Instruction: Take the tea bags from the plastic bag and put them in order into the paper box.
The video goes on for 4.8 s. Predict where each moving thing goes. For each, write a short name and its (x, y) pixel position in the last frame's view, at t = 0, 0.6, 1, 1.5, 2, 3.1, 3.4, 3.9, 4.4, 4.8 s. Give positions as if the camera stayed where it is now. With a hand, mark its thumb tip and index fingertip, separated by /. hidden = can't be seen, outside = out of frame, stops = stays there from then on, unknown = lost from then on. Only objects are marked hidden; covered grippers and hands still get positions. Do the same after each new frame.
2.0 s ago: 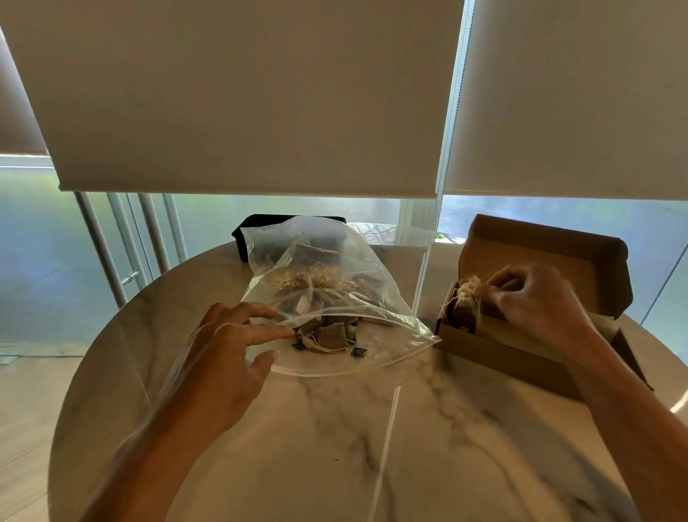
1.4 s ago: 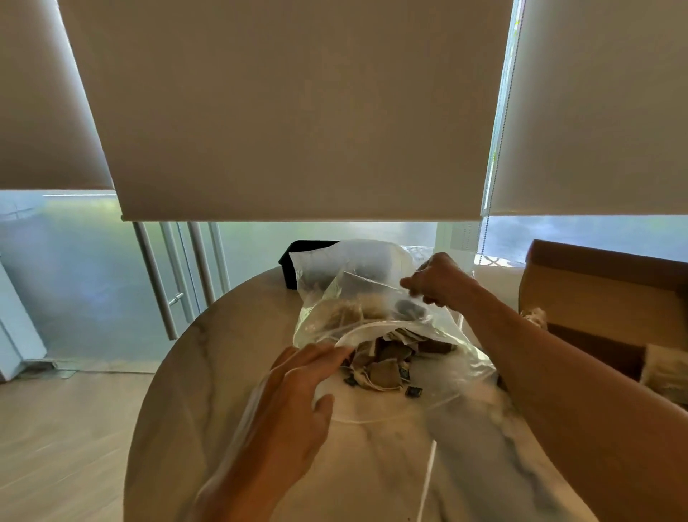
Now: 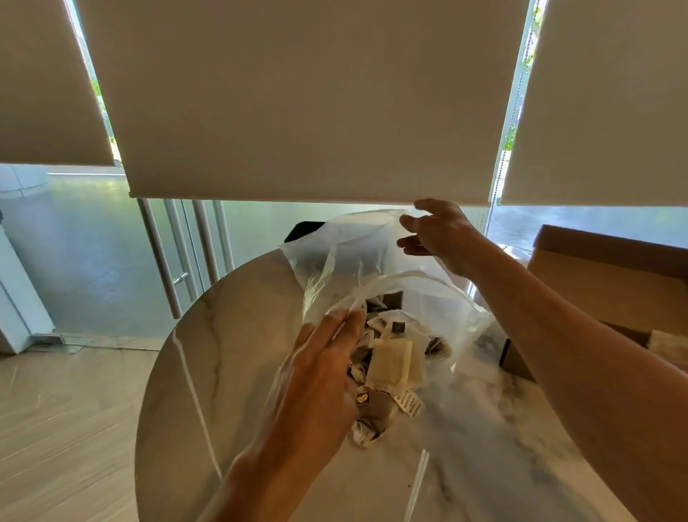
clear plastic zip bag: (376, 285) (377, 293) (391, 294) stops
dark tea bag with string: (373, 414) (379, 421) (398, 362) (457, 302) (434, 297) (607, 302) (581, 321) (579, 323) stops
left hand: (352, 354)/(360, 283) (348, 367)/(359, 301) (384, 339)/(394, 320) (467, 267)/(460, 276) (437, 263)/(437, 271) (442, 339)/(465, 352) (444, 331)/(453, 329) (436, 329)/(451, 329) (419, 348)/(443, 355) (397, 336)/(425, 335)
right hand: (401, 220)/(410, 204) (363, 435)/(345, 420) (417, 325)/(406, 331) (477, 314)/(455, 320) (485, 338)/(471, 341) (596, 290)/(600, 278) (571, 311)/(569, 302) (579, 311)/(567, 298) (572, 303)/(578, 282) (513, 304)/(509, 305)

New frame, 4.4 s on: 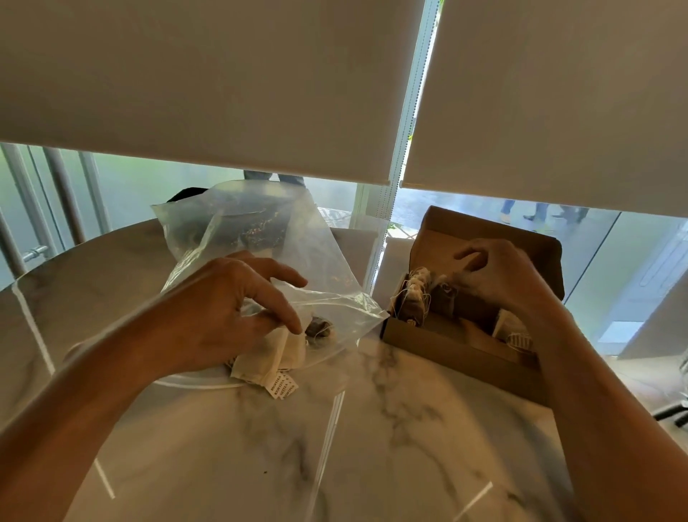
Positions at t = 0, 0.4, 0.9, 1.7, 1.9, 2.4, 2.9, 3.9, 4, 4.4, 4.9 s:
white square tea bag: (259, 358) (259, 358) (263, 377) (293, 317) (279, 278) (220, 223) (303, 299) (522, 326) (519, 326) (521, 327) (520, 332)
left hand: (291, 323)/(310, 329) (267, 311)/(297, 309) (257, 302)/(295, 290) (295, 287)/(295, 286) (271, 249)/(270, 249) (207, 192)/(218, 197) (305, 268)/(295, 275) (299, 321)/(326, 332) (293, 321)/(324, 332) (295, 316)/(326, 325) (278, 327)/(303, 333)
right hand: (445, 277)/(452, 258) (384, 275)/(380, 276) (263, 342)/(264, 317) (282, 362)/(278, 339) (285, 365)/(287, 377) (341, 343)/(334, 348) (345, 297)/(348, 288) (538, 327)/(532, 317) (530, 326)/(527, 314) (535, 314)/(535, 305) (547, 294)/(543, 286)

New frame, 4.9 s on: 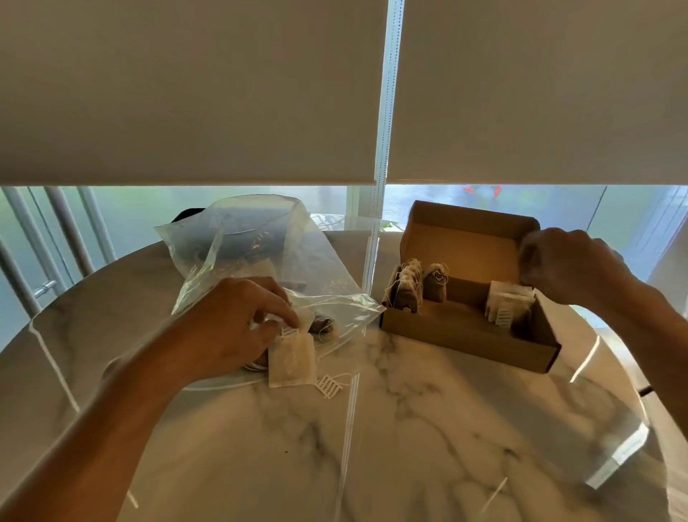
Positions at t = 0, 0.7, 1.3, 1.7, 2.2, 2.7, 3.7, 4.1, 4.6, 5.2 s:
white square tea bag: (291, 361) (293, 361) (291, 310) (244, 255) (296, 299) (388, 295) (507, 305) (510, 309) (506, 306) (498, 310)
left hand: (285, 326)/(308, 328) (284, 316)/(306, 301) (300, 284)/(308, 287) (243, 234)/(258, 240) (298, 280)/(300, 278) (327, 326)/(324, 321) (297, 321)/(321, 317) (294, 330)/(311, 341) (283, 340)/(295, 351) (254, 315)/(291, 291)
right hand: (528, 270)/(524, 264) (298, 341)/(298, 342) (297, 334)/(293, 335) (318, 351)/(318, 360) (343, 287)/(338, 281) (399, 283)/(393, 267) (515, 301)/(517, 293) (516, 305)/(516, 287) (506, 317)/(504, 281) (301, 331)/(301, 327)

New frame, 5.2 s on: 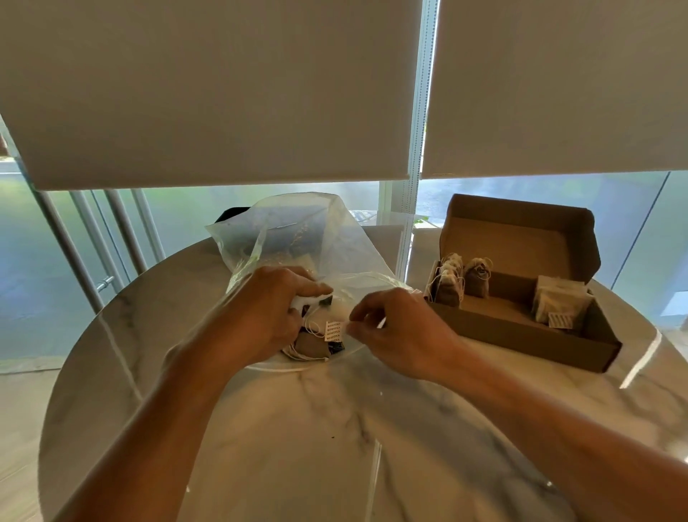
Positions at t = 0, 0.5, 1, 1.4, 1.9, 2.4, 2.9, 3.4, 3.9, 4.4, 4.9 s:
white square tea bag: (344, 309) (342, 311) (342, 317) (341, 317) (380, 334) (378, 314) (422, 300) (577, 311) (564, 307) (570, 294) (561, 301)
left hand: (298, 307)/(332, 285) (297, 302)/(331, 275) (344, 327)/(346, 281) (351, 308)/(350, 272) (385, 318)/(386, 308) (371, 293)/(385, 274) (373, 309)/(377, 308) (329, 302)/(356, 296) (321, 309)/(351, 303) (324, 307)/(357, 301) (329, 331)/(346, 335)
right hand: (343, 324)/(343, 320) (352, 324)/(351, 294) (374, 238)/(372, 237) (362, 188)/(364, 183) (387, 151)/(385, 144) (388, 284)/(384, 273) (421, 286)/(423, 290) (575, 304)/(580, 305) (566, 299)/(567, 293) (568, 308)/(568, 266) (558, 301)/(566, 264)

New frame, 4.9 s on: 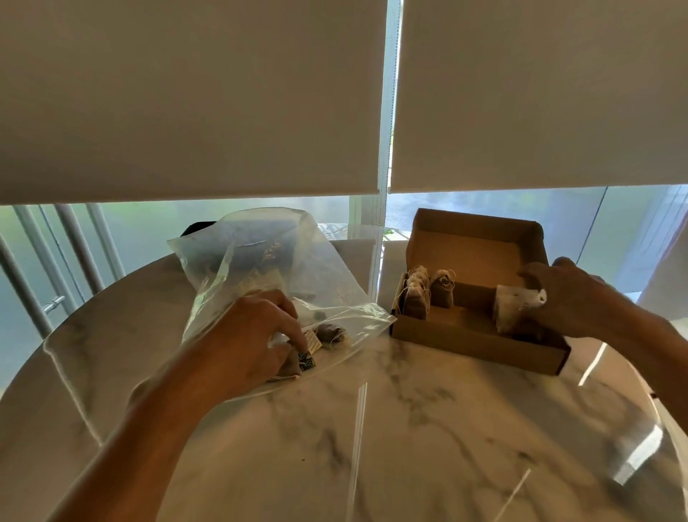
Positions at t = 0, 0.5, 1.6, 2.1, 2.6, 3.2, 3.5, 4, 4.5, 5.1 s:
dark tea bag with string: (284, 361) (280, 362) (306, 326) (301, 303) (364, 317) (444, 292) stops
left hand: (297, 348)/(315, 352) (221, 375)/(265, 333) (310, 289)/(314, 286) (308, 271)/(312, 267) (357, 280)/(354, 271) (289, 323)/(320, 329) (283, 332)/(311, 331) (241, 390)/(261, 379) (232, 392)/(248, 392) (221, 393)/(253, 362)
right hand: (515, 308)/(521, 274) (289, 357)/(285, 348) (287, 370)/(285, 314) (368, 303)/(357, 289) (360, 298)/(352, 265) (443, 281)/(436, 277) (438, 285)/(429, 278) (443, 281)/(444, 261) (442, 291)/(446, 258) (450, 292)/(453, 259)

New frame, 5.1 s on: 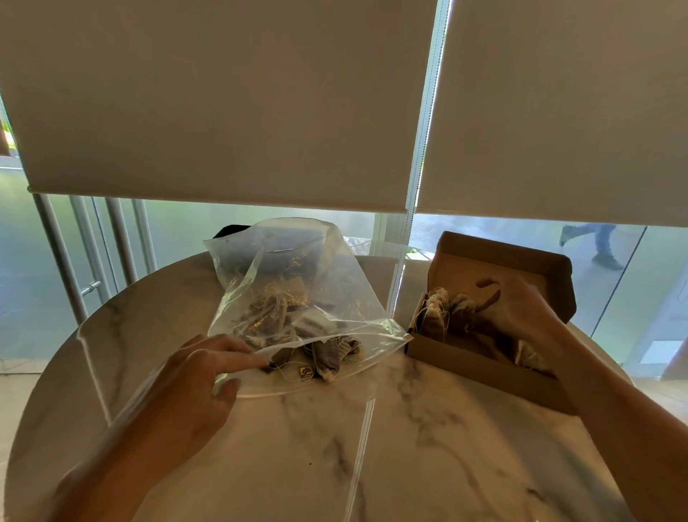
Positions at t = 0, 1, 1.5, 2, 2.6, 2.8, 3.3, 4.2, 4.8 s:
dark tea bag with string: (326, 357) (321, 356) (328, 331) (334, 292) (310, 274) (309, 252) (316, 247) (396, 303) (460, 320)
left hand: (239, 389)/(273, 363) (245, 366)/(260, 304) (308, 333)/(307, 303) (343, 275)/(347, 273) (313, 256)/(318, 246) (311, 233)/(317, 225) (321, 227)/(324, 220) (357, 321)/(369, 312) (321, 332)/(336, 343)
right hand: (471, 318)/(476, 285) (315, 371)/(309, 355) (345, 305)/(330, 310) (315, 329)/(315, 310) (330, 355)/(334, 356) (327, 362)/(333, 365) (335, 367)/(322, 374) (398, 293)/(393, 266) (466, 315)/(457, 303)

